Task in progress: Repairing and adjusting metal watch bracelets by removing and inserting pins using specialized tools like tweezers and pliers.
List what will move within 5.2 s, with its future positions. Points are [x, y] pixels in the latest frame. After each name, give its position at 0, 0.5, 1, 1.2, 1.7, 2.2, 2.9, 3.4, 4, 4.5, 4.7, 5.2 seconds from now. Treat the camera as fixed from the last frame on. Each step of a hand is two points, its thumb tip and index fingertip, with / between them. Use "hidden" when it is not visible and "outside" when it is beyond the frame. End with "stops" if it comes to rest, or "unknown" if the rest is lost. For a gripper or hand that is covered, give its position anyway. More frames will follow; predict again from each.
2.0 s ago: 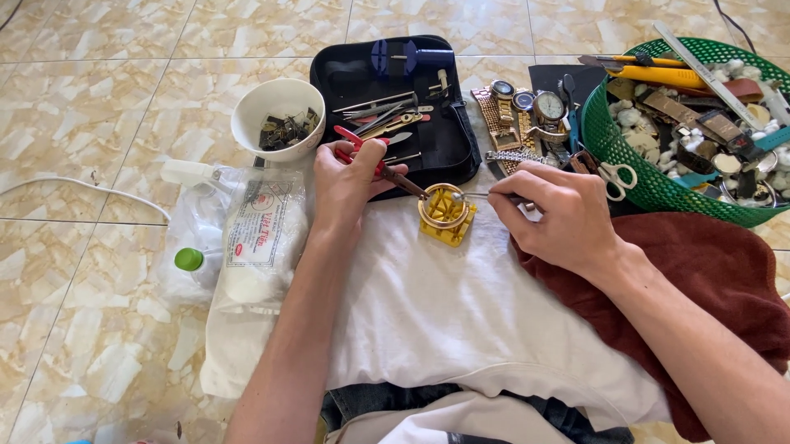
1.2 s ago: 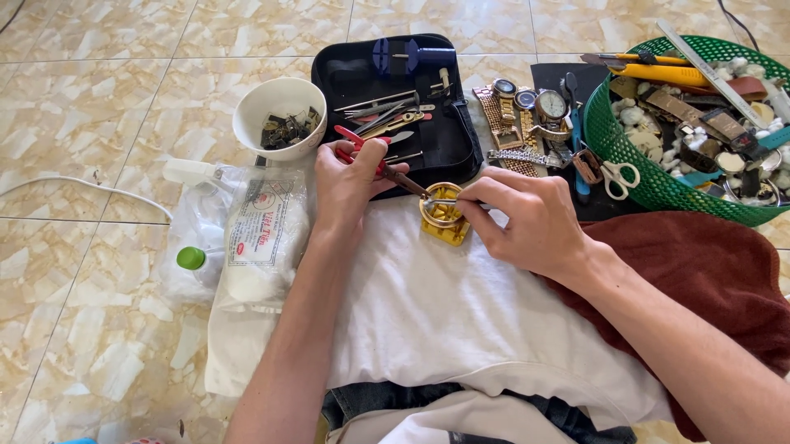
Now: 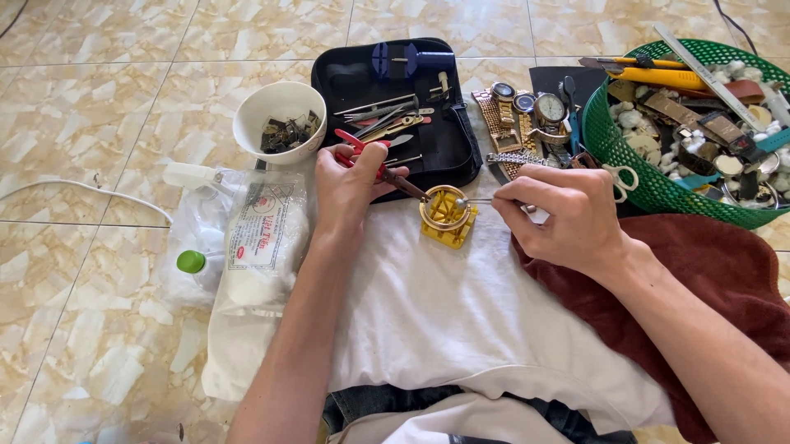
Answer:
red-handled pliers: [383, 173] [384, 172] [381, 172] [380, 170] [379, 172] [379, 173] [380, 174] [380, 172] [379, 172] [369, 142] [374, 136] [377, 133]
gold watch bezel ring: [444, 207] [446, 207] [444, 207] [443, 205] [443, 205] [444, 205] [445, 205] [445, 204] [443, 202] [439, 133] [440, 118] [440, 120]
curved metal tweezers: [496, 201] [474, 188] [501, 192] [506, 205] [506, 199] [505, 193] [493, 188] [487, 181] [502, 183] [505, 178] stops
small cotton wad: [460, 202] [439, 189] [466, 190] [469, 204] [469, 202] [467, 189] [456, 185] [452, 177] [469, 180] [472, 170] stops
left hand: [380, 151]/[353, 147] [380, 151]/[352, 148] [380, 152]/[352, 148] [380, 150]/[350, 147] [378, 151]/[351, 148] [378, 151]/[350, 150] [377, 151]/[349, 151] [380, 152]/[350, 150] [379, 150]/[350, 151] [359, 125]/[328, 142] [370, 121]/[326, 134] [377, 122]/[330, 134]
right hand: [499, 189]/[503, 205] [477, 180]/[479, 192] [502, 186]/[504, 197] [508, 193]/[514, 210] [506, 190]/[510, 203] [507, 188]/[506, 194] [494, 185]/[493, 187] [487, 178]/[486, 181] [509, 179]/[506, 183] [515, 174]/[508, 175] stops

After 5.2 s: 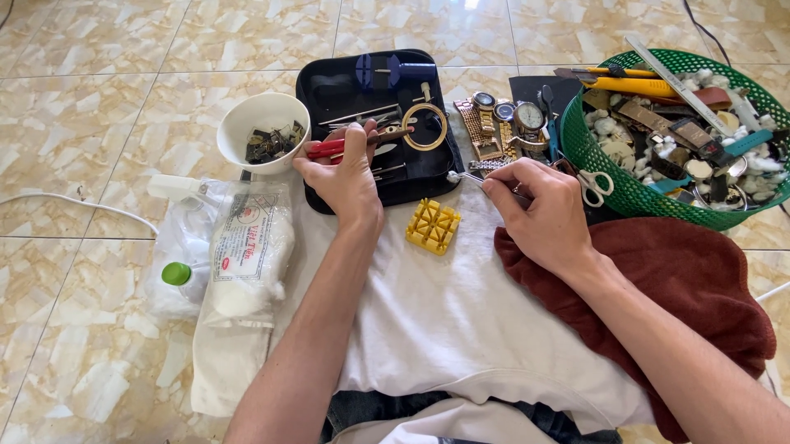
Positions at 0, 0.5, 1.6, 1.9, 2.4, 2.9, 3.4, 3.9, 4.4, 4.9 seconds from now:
gold watch bezel ring: [425, 127] [436, 142] [438, 150] [432, 153] [430, 151] [427, 150] [426, 149] [427, 148] [417, 139] [418, 128]
curved metal tweezers: [484, 183] [496, 161] [480, 149] [480, 162] [483, 148] [444, 168] [440, 168] [441, 167] [462, 163] [470, 163]
small cotton wad: [453, 176] [466, 147] [453, 135] [455, 147] [462, 131] [416, 159] [414, 158] [415, 159] [435, 152] [443, 151]
left hand: [363, 130]/[317, 142] [367, 132]/[322, 136] [373, 132]/[331, 137] [371, 130]/[329, 138] [372, 133]/[330, 138] [372, 132]/[329, 140] [377, 128]/[333, 138] [377, 133]/[334, 142] [377, 133]/[333, 137] [373, 128]/[330, 135]
right hand: [493, 180]/[485, 181] [495, 164]/[495, 161] [481, 153]/[480, 155] [482, 165]/[479, 165] [483, 151]/[484, 151] [446, 173]/[441, 173] [446, 169]/[445, 181] [447, 170]/[446, 180] [463, 163]/[460, 166] [468, 165]/[468, 163]

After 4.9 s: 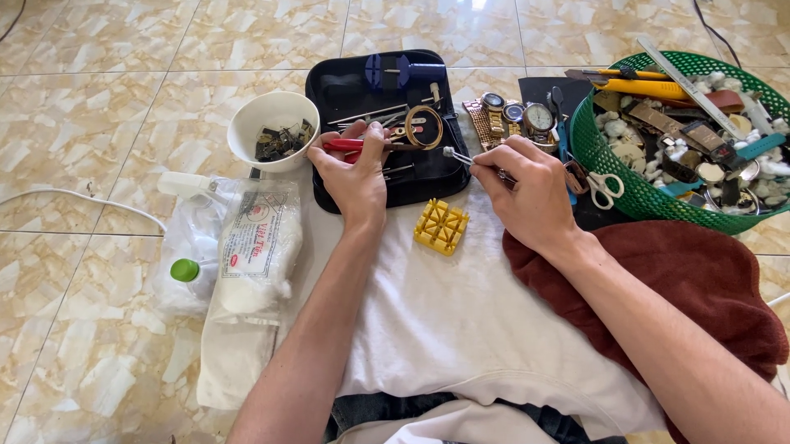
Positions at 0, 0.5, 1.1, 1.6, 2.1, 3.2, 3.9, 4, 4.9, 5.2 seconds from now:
red-handled pliers: [374, 146] [375, 147] [380, 153] [382, 153] [382, 154] [378, 155] [379, 137] [379, 136] [380, 121] [381, 116]
gold watch bezel ring: [423, 127] [430, 129] [435, 140] [437, 143] [435, 145] [428, 145] [424, 126] [424, 127] [422, 101] [418, 94]
curved metal tweezers: [475, 163] [479, 153] [444, 158] [456, 134] [457, 136] [481, 154] [482, 150] stops
small cotton wad: [448, 150] [452, 138] [417, 147] [434, 122] [430, 124] [454, 143] [452, 137] stops
left hand: [378, 127]/[335, 134] [379, 128]/[339, 134] [393, 140]/[353, 134] [396, 143]/[356, 136] [398, 145]/[359, 136] [393, 141]/[354, 137] [395, 121]/[353, 120] [394, 124]/[353, 122] [385, 108]/[348, 115] [385, 99]/[350, 112]
right hand: [474, 165]/[473, 162] [478, 154]/[476, 151] [449, 161]/[443, 162] [457, 138]/[457, 139] [456, 136]/[456, 136] [479, 152]/[479, 153] [482, 150]/[477, 149] stops

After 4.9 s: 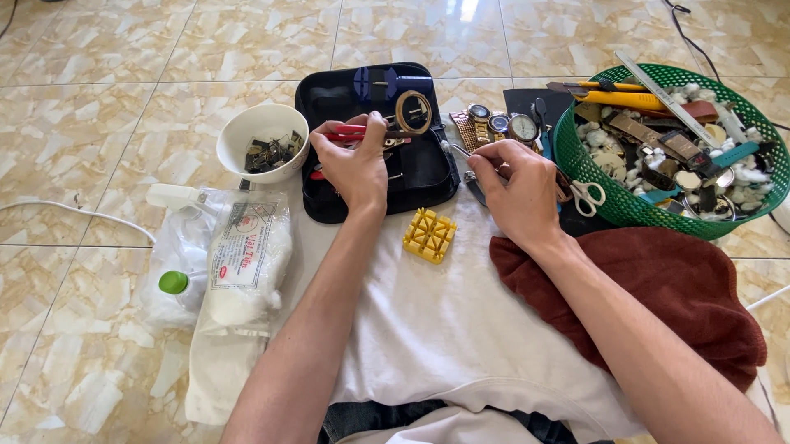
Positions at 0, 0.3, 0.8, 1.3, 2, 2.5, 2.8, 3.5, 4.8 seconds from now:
red-handled pliers: [373, 132] [373, 126] [377, 122] [372, 136] [374, 155] [382, 155] [379, 158] stops
curved metal tweezers: [473, 158] [473, 158] [474, 158] [470, 159] [476, 173] [475, 178] stops
small cotton wad: [444, 144] [445, 145] [444, 144] [441, 147] [444, 162] [441, 167] [441, 163] [439, 170] [438, 171]
left hand: [378, 119]/[341, 126] [377, 110]/[343, 123] [392, 101]/[338, 114] [396, 114]/[331, 118] [394, 138]/[333, 125] [394, 131]/[345, 120] [395, 138]/[346, 130] [393, 166]/[329, 124] [427, 192]/[423, 169]
right hand: [475, 158]/[471, 154] [475, 158]/[471, 154] [475, 157]/[471, 154] [473, 160]/[468, 156] [479, 172]/[474, 169] [475, 178]/[471, 173] [476, 173]/[472, 171] [470, 180]/[469, 174] [467, 184]/[469, 175]

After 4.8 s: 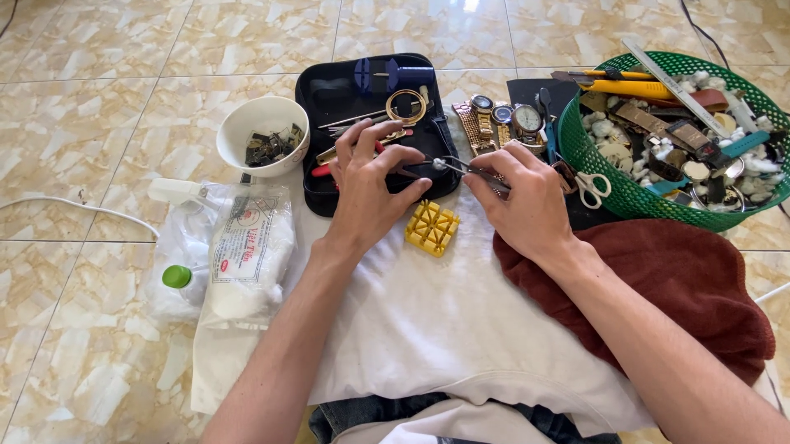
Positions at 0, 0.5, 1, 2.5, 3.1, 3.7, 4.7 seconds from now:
curved metal tweezers: [475, 173] [468, 160] [468, 172] [566, 140] [453, 146] [430, 137] [405, 142]
yellow watch band holder block: [432, 228] [432, 228] [432, 228] [432, 228] [432, 228] [432, 228] [452, 211]
left hand: [428, 185]/[424, 161] [426, 182]/[422, 180] [426, 181]/[418, 180] [426, 180]/[419, 181] [415, 161]/[414, 163] [409, 155]/[409, 157] [408, 169]/[413, 162]
right hand: [468, 176]/[470, 166] [457, 164]/[459, 151] [462, 175]/[460, 164] [536, 153]/[548, 129] [457, 168]/[454, 140] [445, 155]/[428, 136] [468, 238]/[453, 173]

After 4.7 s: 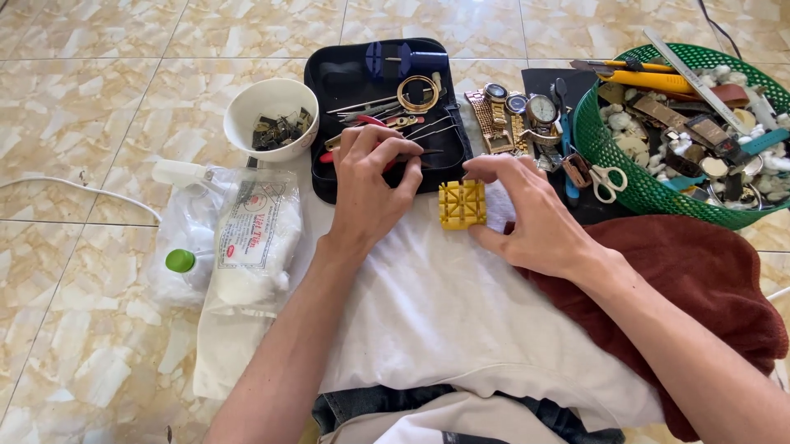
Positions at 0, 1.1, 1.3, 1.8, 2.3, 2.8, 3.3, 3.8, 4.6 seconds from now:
red-handled pliers: [389, 143] [388, 127] [388, 114] [394, 117] stops
curved metal tweezers: [416, 133] [423, 118] [413, 127] [405, 142] [407, 143] stops
left hand: [418, 161]/[424, 154] [400, 133]/[408, 113] [384, 135]/[392, 114] [384, 173]/[376, 153] [356, 163]/[359, 159] [355, 164]/[347, 159] [368, 159]/[365, 155] [367, 158]/[367, 153] [352, 156]/[354, 149]
right hand: [477, 233]/[464, 166] [457, 242]/[449, 186] [457, 240]/[449, 187] [459, 237]/[452, 185] stops

